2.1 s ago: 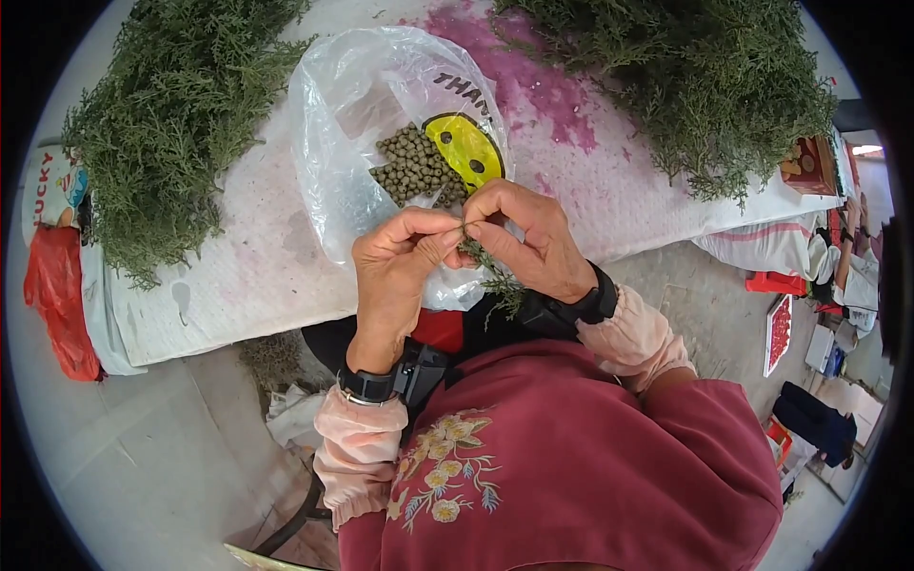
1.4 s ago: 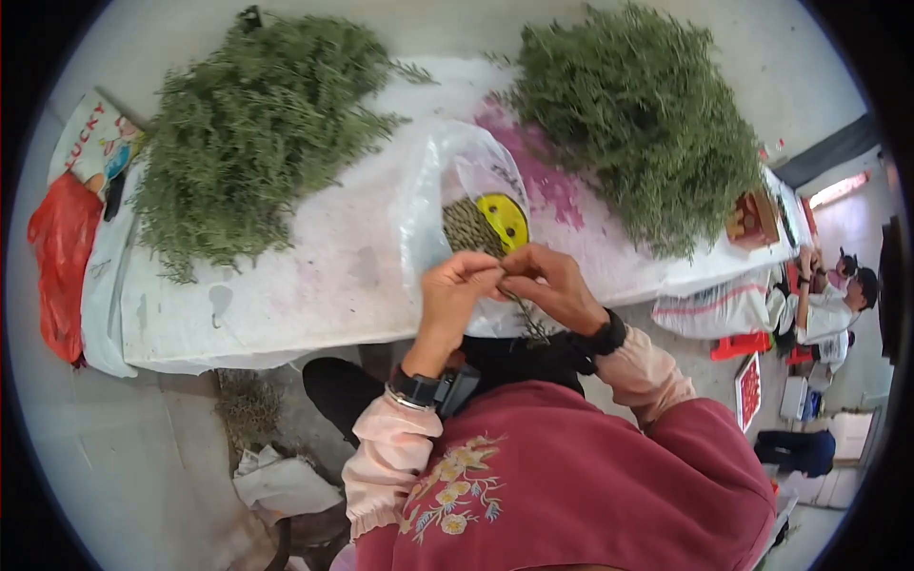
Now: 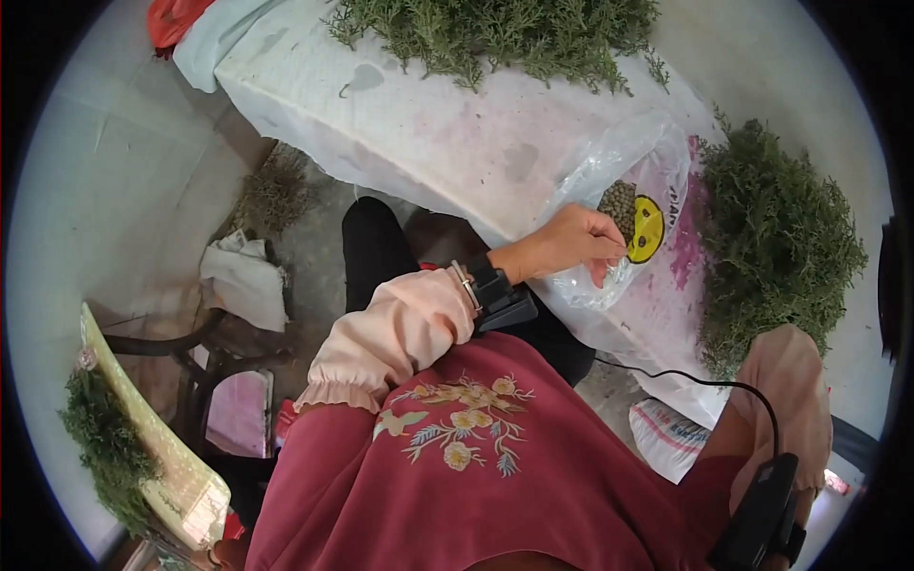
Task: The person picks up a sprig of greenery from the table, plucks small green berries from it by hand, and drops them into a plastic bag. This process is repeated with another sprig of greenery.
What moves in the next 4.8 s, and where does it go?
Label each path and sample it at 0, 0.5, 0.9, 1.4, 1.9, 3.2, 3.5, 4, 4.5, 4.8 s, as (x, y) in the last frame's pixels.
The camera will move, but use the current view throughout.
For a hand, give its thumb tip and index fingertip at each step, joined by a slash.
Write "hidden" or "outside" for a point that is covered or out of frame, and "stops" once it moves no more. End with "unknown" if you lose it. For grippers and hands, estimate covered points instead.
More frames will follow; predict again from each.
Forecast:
small green cypress sprig: hidden hidden hidden hidden hidden (662, 301) (675, 309) (646, 337) (636, 356) (627, 344)
left hand: (621, 252)/(621, 256) (622, 249)/(621, 254) (622, 249)/(622, 254) (622, 250)/(624, 255) (622, 248)/(626, 253) (632, 260)/(636, 253) (651, 274)/(656, 264) (658, 323)/(669, 316) (644, 287)/(650, 275) (640, 286)/(647, 278)
right hand: (777, 344)/(792, 328) (777, 338)/(795, 323) (786, 351)/(807, 340) (723, 266)/(735, 243) (681, 219)/(682, 205) (674, 277)/(667, 272) (669, 289)/(679, 281) (681, 323)/(669, 295) (653, 307)/(648, 294) (647, 300)/(645, 289)

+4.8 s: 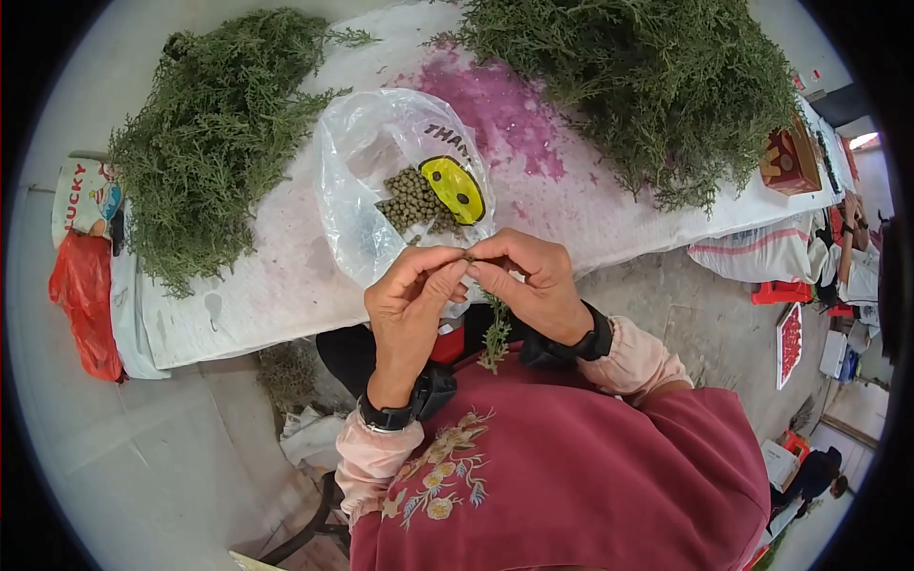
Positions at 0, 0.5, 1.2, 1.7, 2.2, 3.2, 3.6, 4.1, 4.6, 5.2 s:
small green cypress sprig: (496, 328) (503, 304) (496, 280) (489, 276) (487, 277) (488, 276) (484, 276) (485, 278) (487, 282) (495, 284)
left hand: (455, 271)/(457, 255) (460, 265)/(459, 260) (448, 232)/(448, 220) (440, 228)/(441, 222) (444, 235)/(450, 220) (448, 235)/(452, 227) (439, 234)/(445, 219) (456, 237)/(461, 227) (456, 238)/(462, 230) (443, 331)/(442, 324)
right hand: (480, 269)/(472, 259) (481, 271)/(475, 257) (486, 229)/(486, 222) (480, 226)/(480, 216) (477, 228)/(478, 219) (485, 228)/(483, 225) (476, 233)/(476, 226) (477, 230)/(477, 226) stops

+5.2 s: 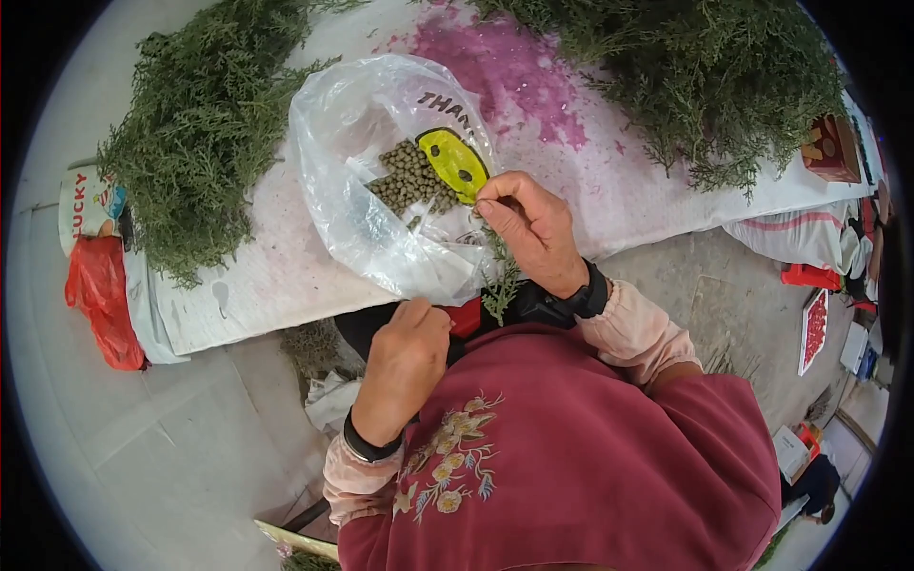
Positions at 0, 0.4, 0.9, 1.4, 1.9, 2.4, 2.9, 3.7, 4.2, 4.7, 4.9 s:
left hand: (445, 323)/(444, 316) (409, 243)/(421, 233) (439, 217)/(454, 203) (442, 219)/(453, 204) (442, 221)/(455, 204) (450, 225)/(461, 207) (448, 224)/(460, 205) (447, 223)/(456, 209) stops

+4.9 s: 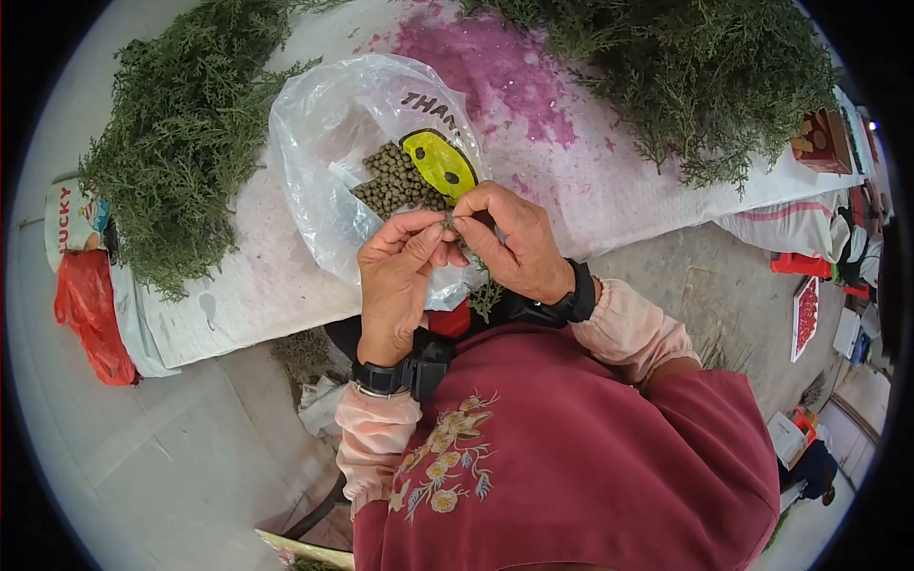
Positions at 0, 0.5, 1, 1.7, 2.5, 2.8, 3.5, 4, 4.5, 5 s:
left hand: (434, 227)/(444, 216) (436, 228)/(444, 218) (436, 228)/(443, 221) (436, 226)/(443, 219) (455, 270)/(463, 266) stops
right hand: (463, 222)/(466, 218) (463, 222)/(465, 219) (463, 223)/(463, 223) (462, 224)/(460, 223) (271, 172)/(270, 151) (425, 201)/(420, 200) (422, 203)/(414, 201) (427, 209)/(419, 205) (476, 190)/(474, 187) (648, 266)/(658, 255)

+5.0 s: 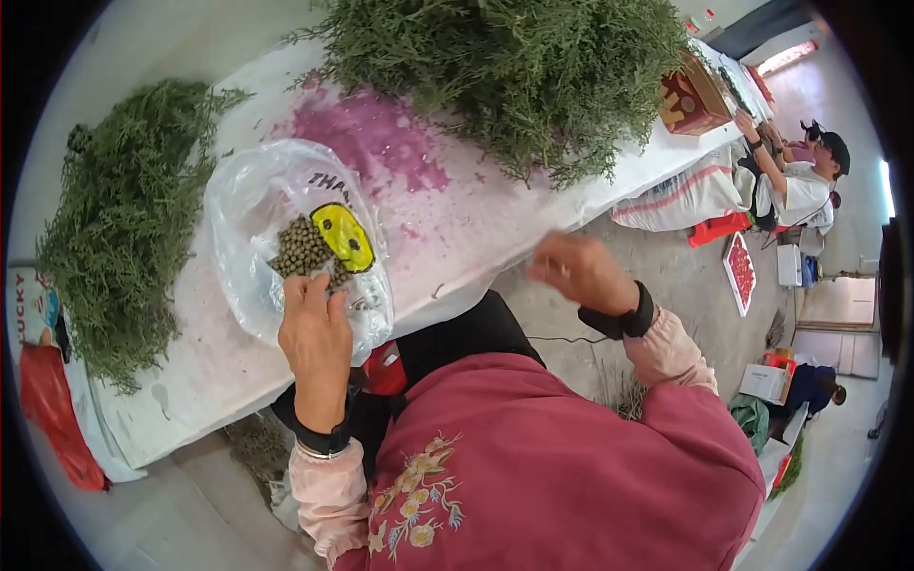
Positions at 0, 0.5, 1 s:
small green cypress sprig: hidden (487, 148) (429, 207)
left hand: (331, 294)/(326, 280) (319, 292)/(319, 284) (420, 256)/(425, 252)
right hand: (538, 268)/(544, 256) (487, 217)/(480, 193) (443, 232)/(436, 203)

